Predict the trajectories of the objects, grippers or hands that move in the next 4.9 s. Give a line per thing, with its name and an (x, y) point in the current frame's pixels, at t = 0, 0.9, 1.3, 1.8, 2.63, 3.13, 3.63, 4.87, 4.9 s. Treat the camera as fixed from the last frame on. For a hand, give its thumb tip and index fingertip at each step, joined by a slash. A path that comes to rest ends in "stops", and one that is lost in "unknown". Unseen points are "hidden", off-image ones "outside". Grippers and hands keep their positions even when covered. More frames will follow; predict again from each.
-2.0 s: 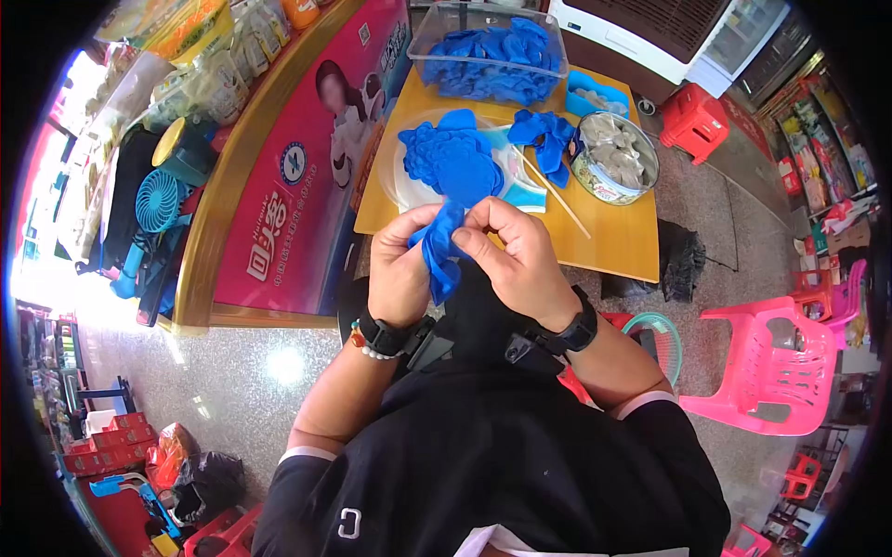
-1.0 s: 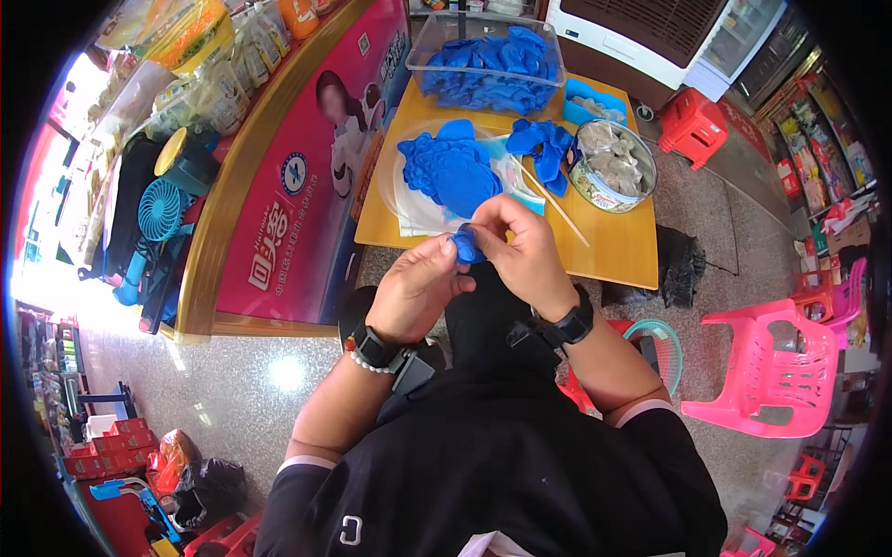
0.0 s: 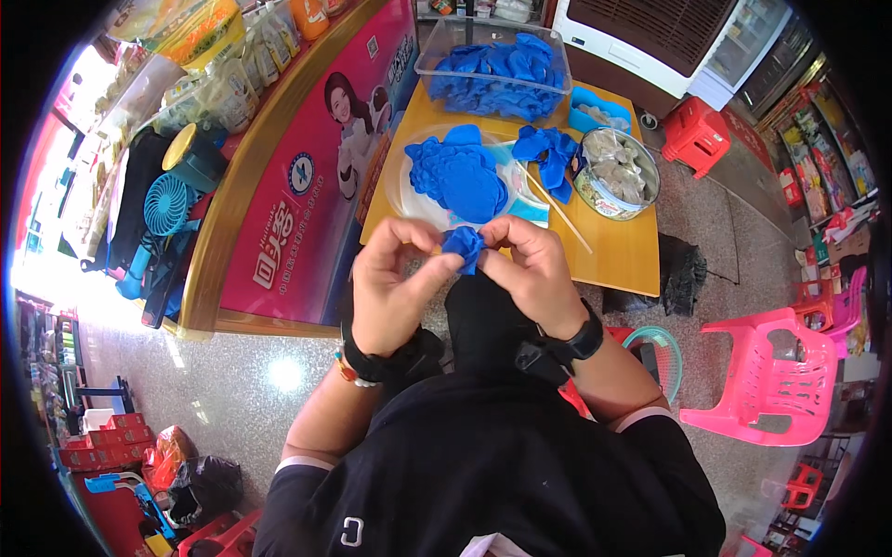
blue fabric piece: (464, 246) (481, 272) (460, 255) (470, 298) (463, 245) (489, 228) (451, 238) (473, 259) (474, 258)
left hand: (453, 261)/(434, 245) (466, 271)/(476, 260) (434, 261)/(458, 237) (436, 305)/(476, 281) (450, 238)/(447, 229) (466, 239)/(473, 227) (439, 234)/(431, 229) (469, 255)/(448, 252) (472, 260)/(452, 254)
right hand: (477, 254)/(479, 245) (495, 241)/(498, 241) (500, 243)/(498, 241) (501, 256)/(496, 241) (469, 258)/(482, 243) (491, 229)/(496, 209) (468, 258)/(473, 246) (485, 241)/(477, 239) (489, 237)/(481, 234)

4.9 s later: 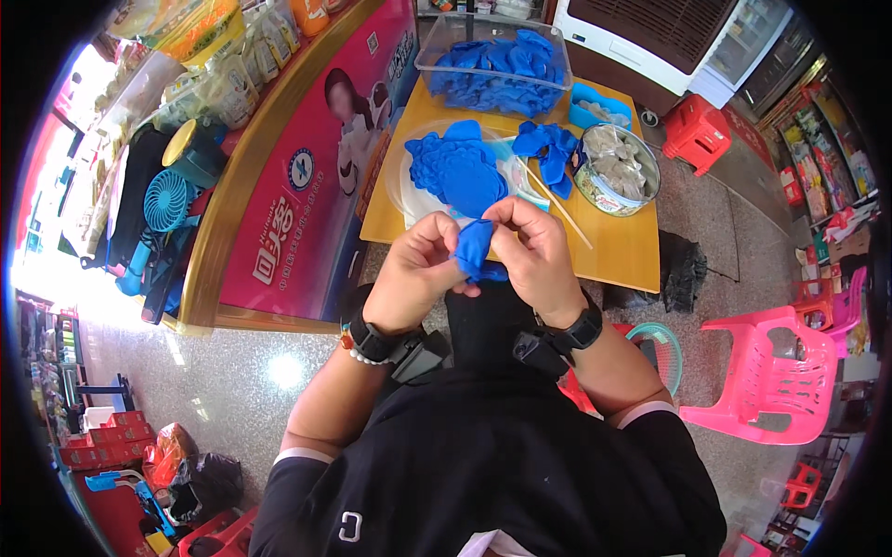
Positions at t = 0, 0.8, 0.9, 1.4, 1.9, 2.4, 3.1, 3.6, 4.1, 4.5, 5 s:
blue fabric piece: (474, 252) (472, 224) (470, 228) (465, 239) (450, 210) (429, 216) (459, 223) (457, 226) (463, 243) (477, 257) (438, 217)
left hand: (471, 254)/(452, 248) (478, 240)/(483, 221) (474, 247)/(484, 224) (450, 237)/(470, 243) (436, 227)/(456, 225) (395, 213)/(446, 177) (433, 219)/(475, 204) (423, 218)/(463, 203) (463, 258)/(475, 250) (490, 292)/(484, 295) (437, 235)/(457, 218)
right hand: (489, 232)/(481, 228) (498, 216)/(504, 220) (490, 217)/(495, 216) (490, 214)/(485, 216) (472, 229)/(482, 236) (455, 259)/(467, 259) (474, 235)/(481, 236) (474, 224)/(477, 214) (478, 218)/(482, 221) (484, 210)/(482, 220) (473, 232)/(482, 242)

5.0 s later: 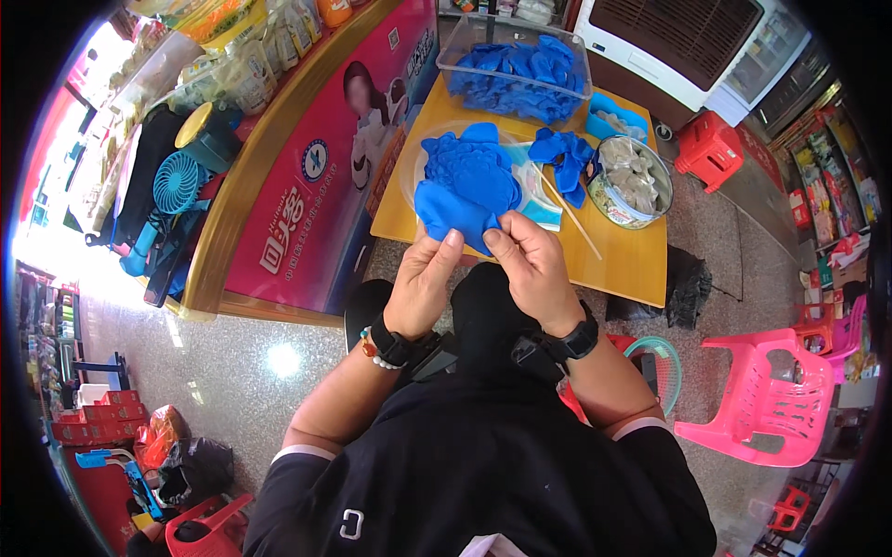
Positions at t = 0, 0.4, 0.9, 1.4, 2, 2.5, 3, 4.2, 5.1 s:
blue fabric piece: (454, 217) (454, 226) (455, 231) (469, 245) (463, 241) (489, 262) (474, 238) (484, 223) (416, 237)
left hand: (452, 235)/(472, 220) (426, 221)/(456, 195) (411, 214)/(467, 193) (432, 227)/(488, 208) (441, 227)/(490, 210) (497, 288)/(506, 286) (443, 241)/(485, 265) (460, 257)/(503, 231) (391, 198)/(433, 204)
right hand: (489, 235)/(496, 245) (468, 256)/(482, 261) (471, 249)/(488, 254) (491, 232)/(505, 238) (487, 244)/(497, 242) (493, 216)/(495, 219) (498, 221)/(493, 202) (490, 219)/(488, 223) (578, 227)/(586, 219)

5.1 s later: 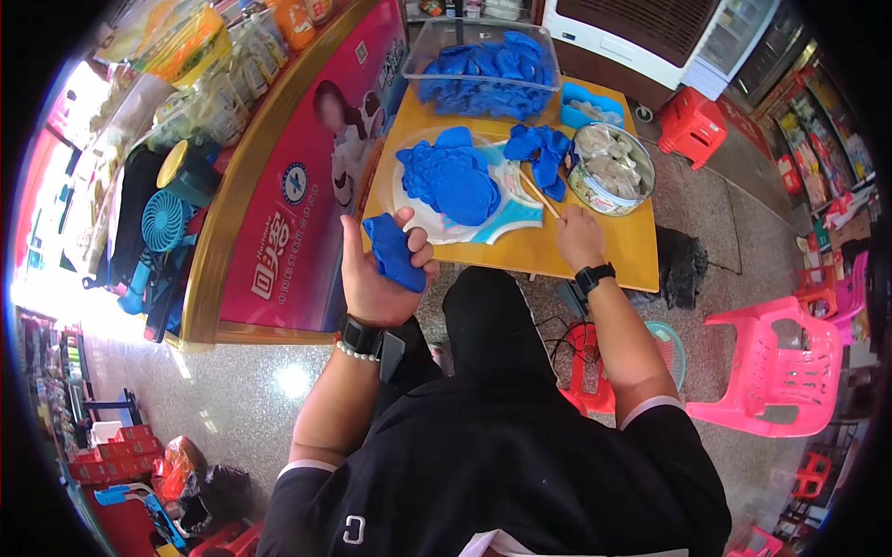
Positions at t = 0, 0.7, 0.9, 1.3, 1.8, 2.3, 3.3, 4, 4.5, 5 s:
blue fabric piece: (393, 252) (367, 227) (372, 225) (408, 235) (430, 241) (414, 240) (421, 260) (404, 257) (412, 247) (439, 248)
wooden stick: (551, 207) (457, 263) (450, 262) (446, 256) (469, 269) (456, 262) (456, 275) (448, 269) (459, 261) (482, 281)
left hand: (364, 217)/(406, 218) (331, 210)/(358, 203) (332, 210)/(361, 199) (376, 219)/(392, 207) (407, 232)/(416, 240) (378, 226)/(403, 207) (406, 239)/(428, 226) (361, 237)/(388, 211) (387, 227)/(412, 214) (423, 235)/(435, 222)
right hand: (561, 220)/(569, 210) (517, 285)/(503, 276) (513, 285)/(503, 277) (484, 288)/(476, 280) (492, 284)/(477, 285) (488, 286)/(476, 286) (480, 293)/(472, 287) (480, 294)/(472, 293) (489, 279)/(481, 282) (492, 277)/(486, 287)

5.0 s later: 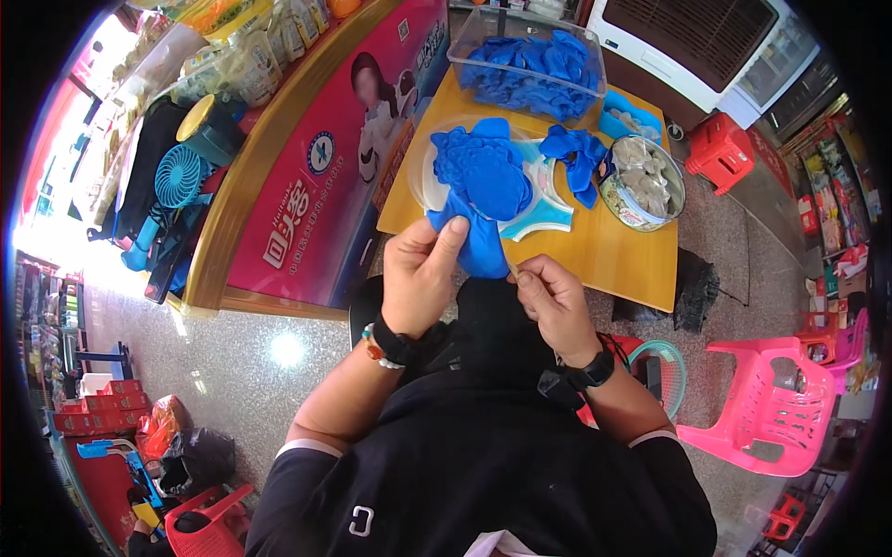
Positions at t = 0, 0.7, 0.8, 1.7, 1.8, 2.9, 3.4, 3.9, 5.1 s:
blue fabric piece: (475, 240) (483, 232) (483, 231) (470, 239) (480, 248) (449, 263) (420, 252) (458, 259) (479, 274)
wooden stick: (510, 278) (504, 262) (502, 263) (500, 259) (508, 270) (486, 280) (475, 258) (491, 273) (514, 283)
left hand: (461, 224)/(474, 212) (445, 213)/(459, 215) (454, 214)/(463, 218) (444, 223)/(457, 226) (454, 236)/(467, 238) (417, 245)/(442, 237) (373, 225)/(397, 216) (426, 236)/(441, 229) (447, 256)/(459, 244)
right hand: (522, 277)/(513, 285) (525, 283)/(510, 289) (522, 281)/(506, 291) (531, 276)/(520, 273) (527, 285)/(514, 291) (509, 298)/(501, 291) (506, 285)/(509, 275) (509, 295)/(501, 297) (527, 292)/(527, 281)

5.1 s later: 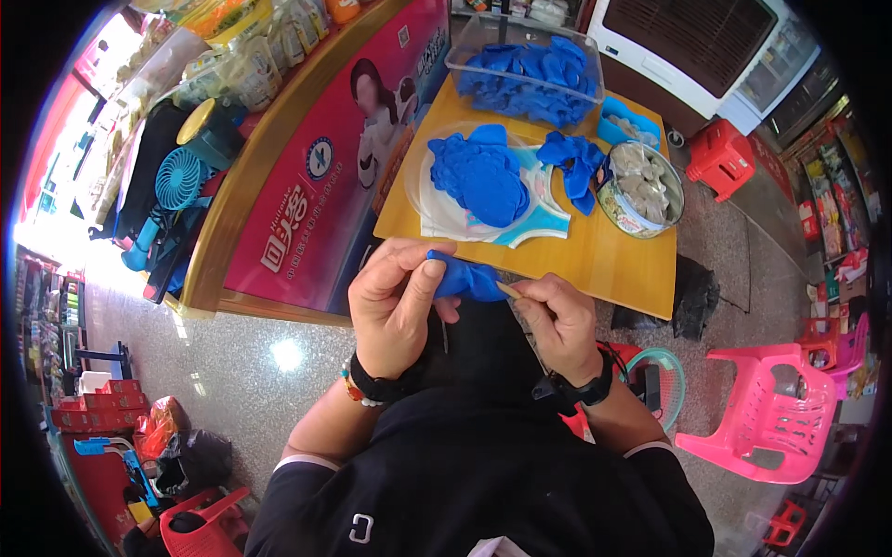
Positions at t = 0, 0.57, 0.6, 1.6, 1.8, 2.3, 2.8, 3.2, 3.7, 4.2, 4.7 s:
blue fabric piece: (468, 280) (479, 276) (479, 278) (477, 290) (487, 305) (465, 284) (495, 295) (486, 280) (477, 265) (477, 260) (473, 257)
wooden stick: (506, 290) (502, 291) (503, 293) (499, 295) (511, 307) (508, 313) (504, 318) (503, 304) (500, 286) (499, 287) (497, 277)
left hand: (436, 261)/(449, 249) (441, 260)/(456, 250) (443, 262)/(457, 252) (452, 271)/(456, 267) (461, 301)/(465, 289) (539, 375)/(546, 335) (472, 267)/(494, 261) (463, 267)/(477, 264) (477, 244)/(486, 244) (454, 232)/(481, 224) (458, 232)/(476, 229)
right hand: (520, 299)/(519, 287) (530, 303)/(527, 294) (529, 305)/(526, 296) (529, 308)/(525, 303) (541, 317)/(535, 314) (522, 336)/(508, 339) (523, 337)/(506, 349) (520, 325)/(504, 329) (516, 303)/(509, 295) (513, 297)/(501, 305) (511, 294)/(504, 296)

